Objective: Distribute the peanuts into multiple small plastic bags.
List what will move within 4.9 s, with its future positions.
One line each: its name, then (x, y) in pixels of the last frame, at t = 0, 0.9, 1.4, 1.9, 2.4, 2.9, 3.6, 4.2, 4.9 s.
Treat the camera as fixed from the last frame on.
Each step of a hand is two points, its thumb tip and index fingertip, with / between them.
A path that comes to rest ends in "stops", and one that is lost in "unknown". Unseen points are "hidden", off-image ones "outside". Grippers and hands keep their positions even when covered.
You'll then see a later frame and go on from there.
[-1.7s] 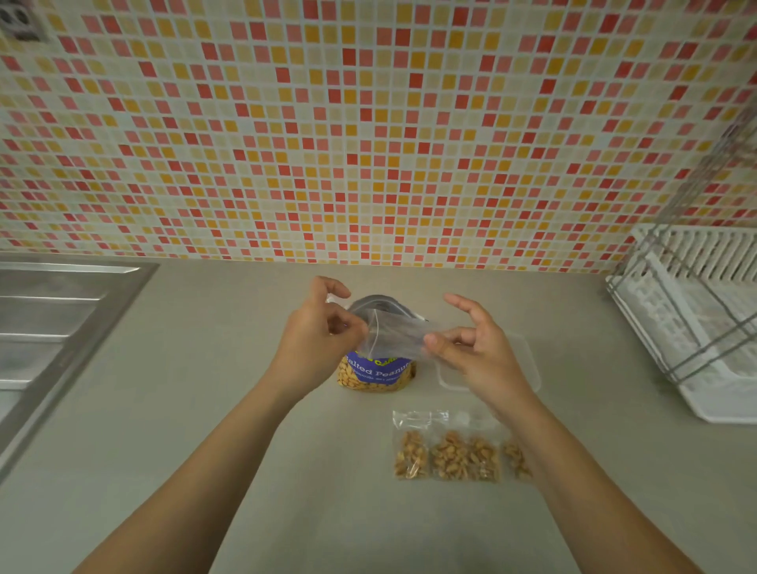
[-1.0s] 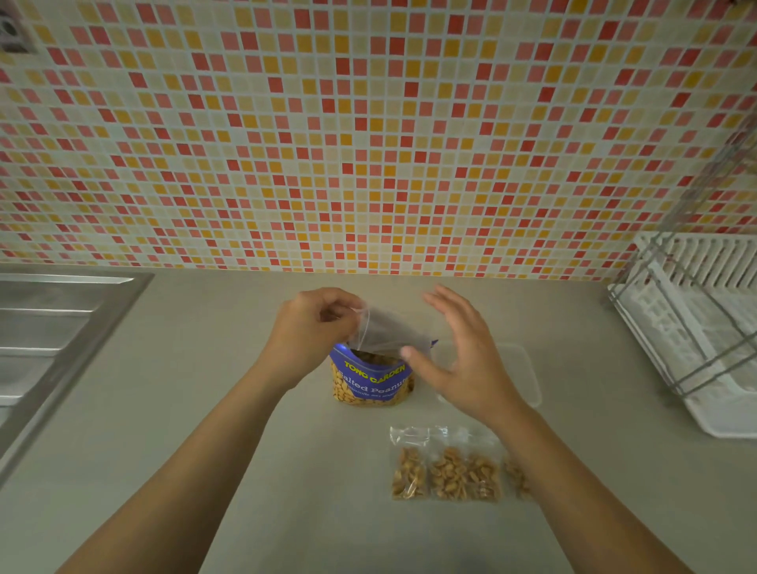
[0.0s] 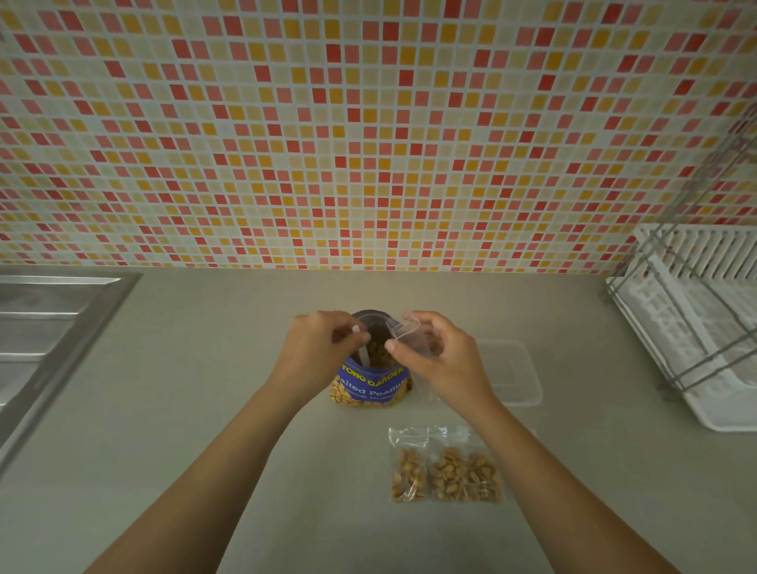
small clear zip bag of peanuts: (414, 338) (418, 349) (418, 351) (421, 355) (431, 344) (413, 340) (396, 331) (422, 354) (419, 361)
white plastic spoon: (363, 352) hidden hidden (356, 346) (353, 333) (323, 313) (322, 249) (342, 306) (357, 346)
left hand: (364, 331)/(362, 333) (353, 339)/(347, 346) (332, 313)/(337, 321) (335, 312)/(339, 326) (316, 301)/(331, 311) (273, 279)/(283, 283) (278, 191)/(293, 205) (370, 357)/(372, 355) (332, 314)/(338, 325)
right hand: (388, 344)/(401, 319) (393, 335)/(407, 316) (394, 330)/(405, 318) (394, 327)/(405, 315) (403, 320)/(409, 308) (383, 355)/(400, 309) (371, 322)/(390, 292) (400, 328)/(410, 311) (393, 335)/(404, 311)

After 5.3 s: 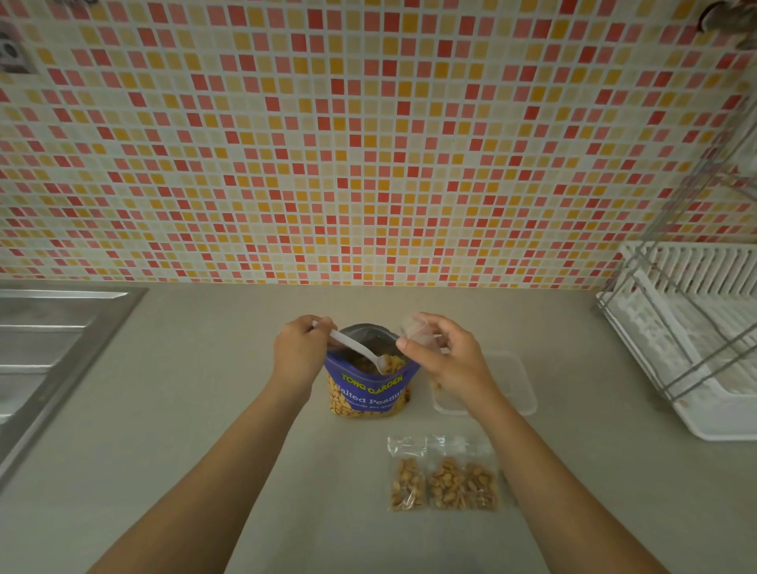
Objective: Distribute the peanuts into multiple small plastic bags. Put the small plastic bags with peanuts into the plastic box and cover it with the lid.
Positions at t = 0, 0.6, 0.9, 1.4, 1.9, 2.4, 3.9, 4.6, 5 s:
small clear zip bag of peanuts: (426, 349) (401, 352) (388, 345) (400, 352) (402, 351) (374, 446) (373, 483) stops
small clear zip bag of peanuts: hidden hidden hidden hidden hidden hidden (548, 483) (601, 501) (611, 488)
white plastic spoon: (357, 347) (325, 314) (339, 302) (327, 306) (329, 331) (331, 351) stops
left hand: (320, 316)/(334, 326) (274, 282)/(286, 286) (308, 256)/(320, 272) (302, 275)/(315, 285) (350, 360)/(357, 348) (364, 468)/(367, 470) (499, 452)/(501, 426) (554, 457)/(549, 453) (559, 440)/(554, 440)
right hand: (400, 340)/(412, 315) (375, 361)/(396, 319) (360, 349)/(386, 314) (380, 326)/(404, 320) (387, 312)/(412, 313) (391, 417)/(392, 418) (532, 461)/(528, 445) (566, 452)/(570, 453) (572, 441)/(582, 448)

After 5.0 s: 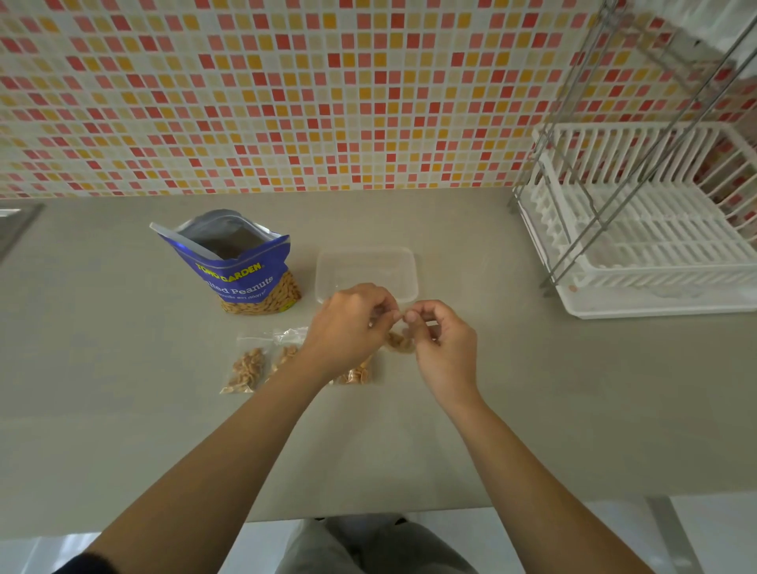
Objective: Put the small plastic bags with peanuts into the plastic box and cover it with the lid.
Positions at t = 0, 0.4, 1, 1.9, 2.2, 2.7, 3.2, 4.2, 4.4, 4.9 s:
small clear zip bag of peanuts: (357, 372) (357, 372) (357, 372) (360, 359) (367, 340) (388, 331) (393, 323) (378, 361) (374, 368) (374, 368)
small clear zip bag of peanuts: (400, 337) (404, 342) (404, 359) stops
left hand: (395, 310)/(394, 312) (378, 309)/(374, 311) (392, 360)/(387, 357) (348, 337)/(349, 332) (361, 322)/(362, 319) (381, 299)/(381, 301) (371, 304)/(366, 298) (380, 368)/(372, 358) (357, 366)/(353, 354) (302, 364)/(311, 340)
right hand: (409, 311)/(408, 314) (416, 309)/(415, 312) (416, 332)/(417, 335) (372, 332)/(370, 331) (379, 320)/(376, 319) (395, 298)/(392, 303) (404, 290)/(403, 293) (405, 377)/(399, 359) (396, 364)/(391, 351) (338, 338)/(342, 326)

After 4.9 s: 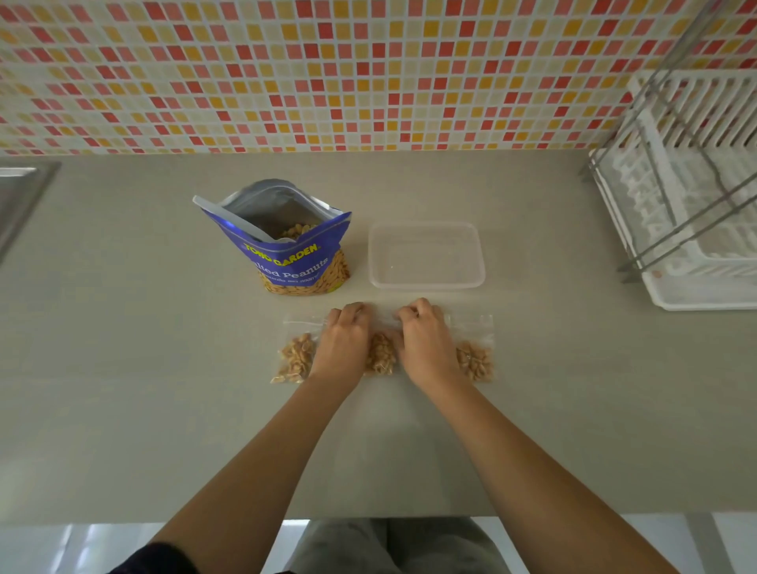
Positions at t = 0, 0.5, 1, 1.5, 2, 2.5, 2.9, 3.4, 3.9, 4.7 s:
small clear zip bag of peanuts: (344, 351) (344, 351) (344, 351) (344, 351) (344, 351) (344, 351) (344, 351) (334, 350) (337, 333) (383, 321)
small clear zip bag of peanuts: (381, 348) (379, 358) (448, 337) (457, 331) (427, 353) (390, 358) (375, 366) stops
left hand: (354, 351)/(363, 324) (373, 326)/(373, 326) (430, 280)/(431, 278) (419, 269)/(415, 270) (406, 321)/(407, 311) (383, 348)/(381, 344) (354, 335)/(351, 330) (330, 329)/(332, 334) (349, 300)/(355, 294) (368, 276)/(357, 284)
right hand: (395, 326)/(397, 310) (393, 336)/(390, 331) (440, 276)/(439, 283) (453, 269)/(452, 276) (442, 288)/(440, 293) (406, 323)/(407, 321) (396, 322)/(397, 308) (362, 326)/(358, 320) (375, 297)/(371, 294) (407, 273)/(403, 276)

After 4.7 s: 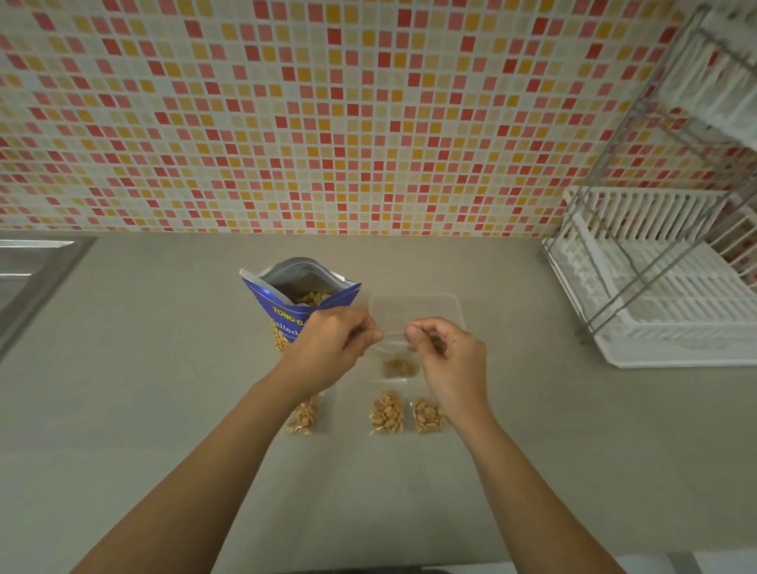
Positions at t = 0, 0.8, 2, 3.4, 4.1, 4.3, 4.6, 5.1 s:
small clear zip bag of peanuts: (397, 360) (349, 407) (349, 417) stops
left hand: (378, 331)/(368, 338) (344, 409)/(338, 409) (297, 373)/(299, 368) (300, 412)/(295, 390) (359, 371)/(352, 345) (387, 355)/(374, 333) (390, 337)/(371, 330) (385, 342)/(376, 349)
right hand: (408, 330)/(406, 331) (366, 380)/(362, 373) (325, 367)/(322, 368) (326, 375)/(327, 376) (395, 360)/(392, 354) (439, 347)/(436, 343) (459, 335)/(472, 322) (457, 342)/(459, 336)

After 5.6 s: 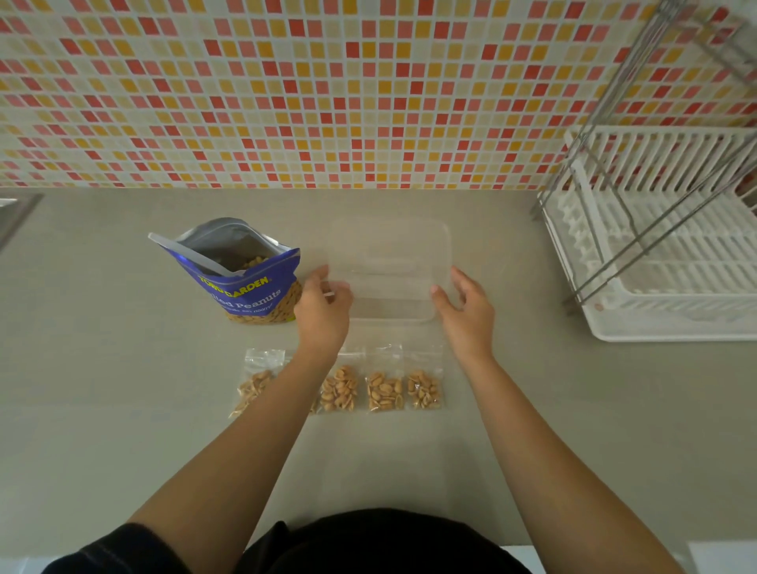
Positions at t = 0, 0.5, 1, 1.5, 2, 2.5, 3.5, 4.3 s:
small clear zip bag of peanuts: (338, 383) (338, 383) (338, 383) (338, 383) (338, 383) (338, 383) (365, 377) (383, 380)
small clear zip bag of peanuts: (383, 383) (383, 383) (383, 383) (383, 383) (383, 383) (383, 383) (409, 384) (408, 393)
clear plastic box lid: (388, 258) (430, 246) (489, 279) (489, 300) (476, 294) (473, 297) (475, 307) (475, 307)
left hand: (343, 283)/(329, 271) (404, 267)/(395, 258) (459, 298)/(451, 262) (469, 351)/(476, 349) (467, 351)/(463, 344) (461, 353)/(463, 342) (400, 403)/(396, 394) (382, 392)/(356, 360)
right hand: (436, 286)/(454, 269) (453, 275)/(483, 262) (509, 304)/(532, 287) (522, 322)/(533, 309) (503, 337)/(504, 305) (500, 325)/(501, 307) (417, 390)/(433, 373) (422, 387)/(430, 368)

